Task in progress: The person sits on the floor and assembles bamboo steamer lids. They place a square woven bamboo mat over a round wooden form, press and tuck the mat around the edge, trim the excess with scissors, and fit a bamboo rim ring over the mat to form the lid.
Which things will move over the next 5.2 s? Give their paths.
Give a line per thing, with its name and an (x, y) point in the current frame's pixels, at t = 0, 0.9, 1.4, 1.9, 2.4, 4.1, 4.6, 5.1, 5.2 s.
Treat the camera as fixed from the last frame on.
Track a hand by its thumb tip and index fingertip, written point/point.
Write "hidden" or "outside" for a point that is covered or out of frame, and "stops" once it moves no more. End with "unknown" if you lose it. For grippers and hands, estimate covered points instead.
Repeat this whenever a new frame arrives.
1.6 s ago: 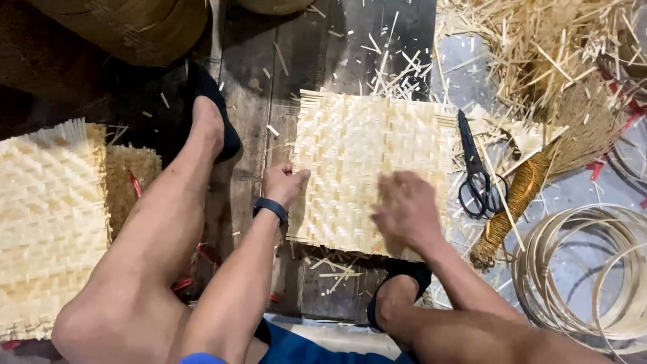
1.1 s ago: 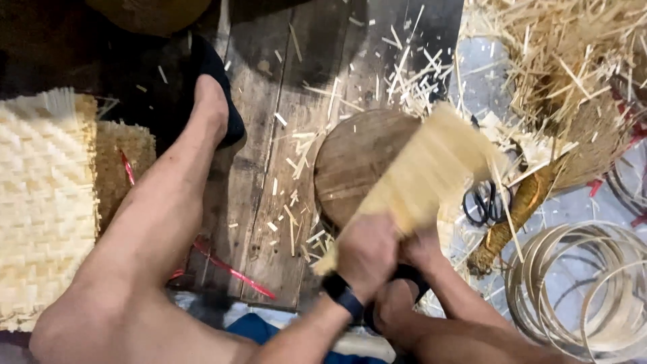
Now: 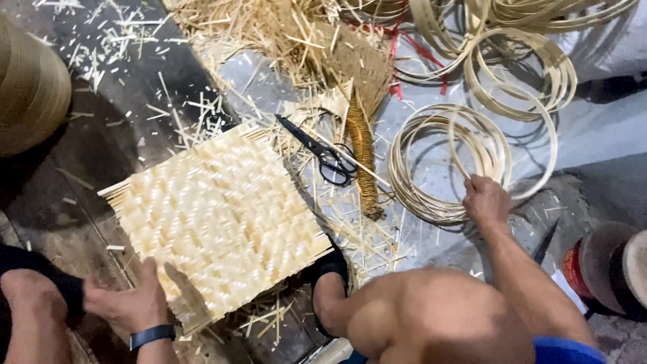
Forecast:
square woven bamboo mat: (217, 224) (232, 216) (232, 216) (232, 216) (232, 216) (233, 203) (240, 207) stops
bamboo rim ring: (503, 142) (209, 219) (215, 219) (219, 221) (222, 216) (233, 212) (238, 213) (240, 211) (243, 212)
left hand: (148, 264)/(86, 283) (95, 236)/(124, 239) (107, 242)/(124, 258) (160, 250)/(151, 245) (168, 253)/(160, 251) (193, 169)/(181, 155) (187, 164)/(187, 164) (189, 167)/(190, 162) (192, 169)/(196, 168)
right hand: (466, 182)/(470, 183) (306, 104)/(294, 138) (299, 118)/(307, 147) (275, 181)/(277, 169) (276, 181)/(280, 171) unknown

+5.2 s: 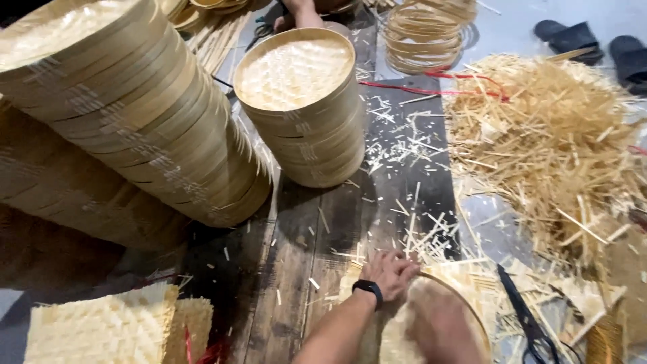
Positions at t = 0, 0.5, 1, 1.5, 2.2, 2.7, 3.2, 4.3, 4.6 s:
square woven bamboo mat: (425, 326) (421, 332) (419, 332) (412, 337) (404, 312) (402, 330) (432, 336) (406, 329) (404, 331)
bamboo rim ring: (427, 330) (419, 335) (417, 335) (416, 338) (404, 316) (401, 332) (432, 336) (406, 329) (403, 331)
round wooden form: hidden hidden hidden hidden hidden hidden (437, 334) (414, 327) (412, 329)
large black scissors: (530, 326) (530, 326) (530, 326) (530, 326) (530, 326) (530, 326) (530, 326) (522, 357) (483, 329)
left hand: (415, 270)/(413, 267) (423, 271)/(407, 281) (417, 271)/(404, 273) (367, 288)/(361, 294) (326, 282)/(325, 282) (335, 294)/(346, 298) (336, 281)/(357, 294) (450, 355)/(422, 301) (447, 360)/(429, 304)
right hand: (413, 322)/(413, 300) (447, 290)/(446, 278) (468, 298)/(468, 314) (373, 275)/(396, 285) (614, 344)/(637, 353) (477, 326)/(468, 334) (531, 327)/(498, 330) outside (495, 360)/(518, 356)

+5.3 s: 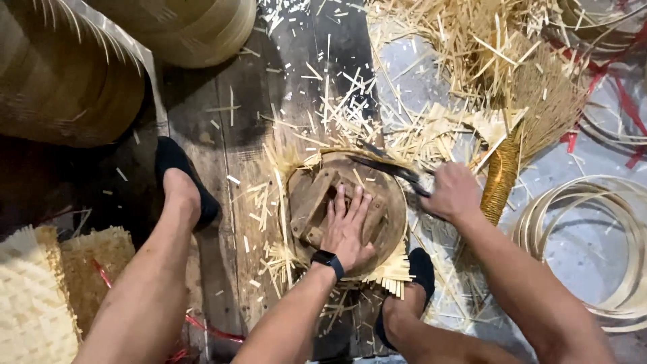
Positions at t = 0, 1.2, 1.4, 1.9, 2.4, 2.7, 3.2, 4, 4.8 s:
square woven bamboo mat: (344, 215) (337, 219) (339, 221) stops
bamboo rim ring: (344, 215) (337, 219) (339, 221) (340, 227) stops
round wooden form: (346, 214) (338, 218) (340, 220) (341, 226) stops
large black scissors: (406, 176) (421, 177) (401, 175) (387, 177) (391, 177) (417, 184) (417, 186) (409, 186) (395, 180)
left hand: (368, 247)/(366, 194) (373, 253)/(347, 205) (370, 258)/(353, 208) (351, 274)/(358, 224) (388, 227)/(344, 186) (379, 242)/(352, 189) (365, 267)/(370, 205) (387, 221)/(339, 196) (386, 248)/(350, 205)
right hand: (422, 194)/(444, 181) (443, 187)/(455, 190) (418, 194)/(442, 184) (411, 191)/(443, 187) (416, 200)/(432, 180) (433, 195)/(448, 186) (432, 200)/(451, 193) (424, 208)/(437, 199) (412, 191)/(423, 173)

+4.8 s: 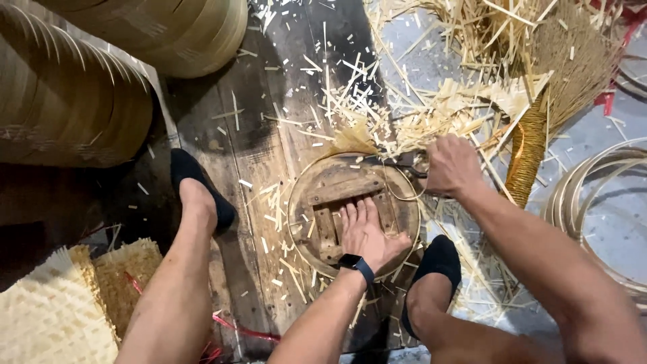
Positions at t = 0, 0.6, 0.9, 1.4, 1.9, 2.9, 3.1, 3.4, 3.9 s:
bamboo rim ring: (354, 218) (353, 220) (355, 223) (348, 230) (353, 229) (347, 228) (351, 221) (357, 210) (362, 203)
round wooden form: (354, 217) (353, 219) (355, 222) (348, 228) (355, 230) (347, 228) (350, 221) (357, 210) (363, 202)
large black scissors: (409, 166) (424, 164) (396, 164) (466, 137) (463, 147) stops
left hand: (404, 238)/(364, 196) (376, 272)/(370, 216) (371, 280)/(374, 225) (361, 275)/(368, 237) (382, 160)/(369, 162) (304, 181)/(298, 176) (290, 228)/(288, 231) (297, 225)/(295, 228) (345, 258)/(339, 256)
right hand: (430, 175)/(440, 155) (450, 179)/(466, 169) (423, 177)/(449, 164) (474, 166)/(500, 156) (407, 209)/(412, 210) (407, 228)/(413, 227) (408, 234)/(411, 230) (418, 209)/(421, 201) (420, 218)/(424, 223)

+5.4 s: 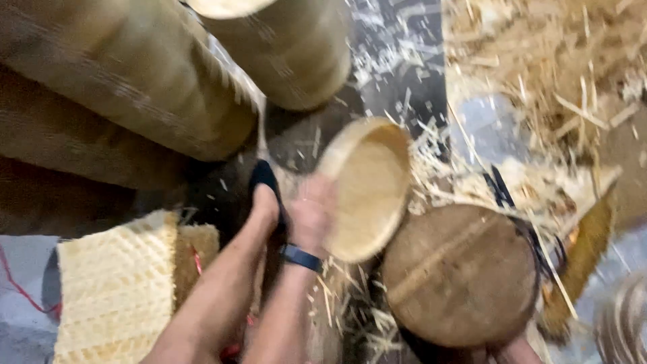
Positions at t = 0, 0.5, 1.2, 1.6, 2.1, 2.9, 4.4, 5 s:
square woven bamboo mat: (364, 190) (360, 236) (407, 220) (384, 89) (228, 3) outside hidden hidden
bamboo rim ring: (364, 190) (360, 236) (407, 220) (384, 87) (228, 3) outside hidden hidden
round wooden form: (460, 276) (380, 257) (380, 257) (380, 257) (380, 257) (380, 257) hidden hidden
square woven bamboo mat: (113, 293) (113, 293) (113, 293) (113, 293) (113, 293) (113, 293) (335, 230) (396, 245)
left hand: (327, 188)/(328, 185) (296, 201)/(298, 212) (409, 302)/(417, 272) (329, 159)/(353, 152) (241, 22)/(251, 13) (245, 115)/(223, 62) (338, 323)/(337, 317) (340, 246)/(333, 245)
right hand: (436, 241)/(410, 231) (482, 287)/(445, 282) (461, 294)/(453, 308) (461, 303)/(456, 311) (460, 305)/(454, 308) (463, 302)/(460, 303) (482, 255)/(453, 249) (425, 268)/(435, 245)

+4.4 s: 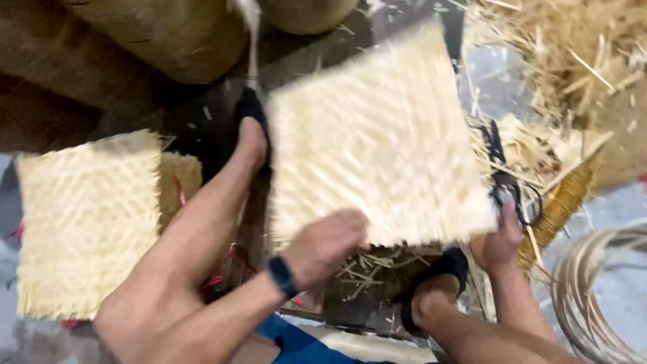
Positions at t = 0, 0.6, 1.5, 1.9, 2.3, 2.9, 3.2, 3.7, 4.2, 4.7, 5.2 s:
square woven bamboo mat: (374, 147) (415, 182) (410, 182) (407, 189) (396, 180) (418, 184) stops
bamboo rim ring: hidden hidden hidden outside outside (509, 140) (474, 155) (454, 168) (407, 181) (413, 178) (413, 177)
left hand: (363, 242)/(363, 236) (354, 175)/(345, 174) (349, 181)/(342, 176) (354, 185)/(337, 184) (351, 177)/(327, 164) (369, 105)/(389, 112) (356, 126)/(370, 137) (353, 134)/(354, 147) (345, 171)/(340, 165) (349, 175)/(342, 172) (352, 178)/(346, 174)
right hand: (507, 200)/(477, 191) (445, 206)/(462, 184) (407, 213)/(414, 182) (593, 260)/(642, 259) outside (615, 210)/outside (625, 135)/(581, 145) (593, 142)/(575, 170) (474, 190)/(485, 175) (480, 189)/(489, 186) (482, 185)/(490, 182)

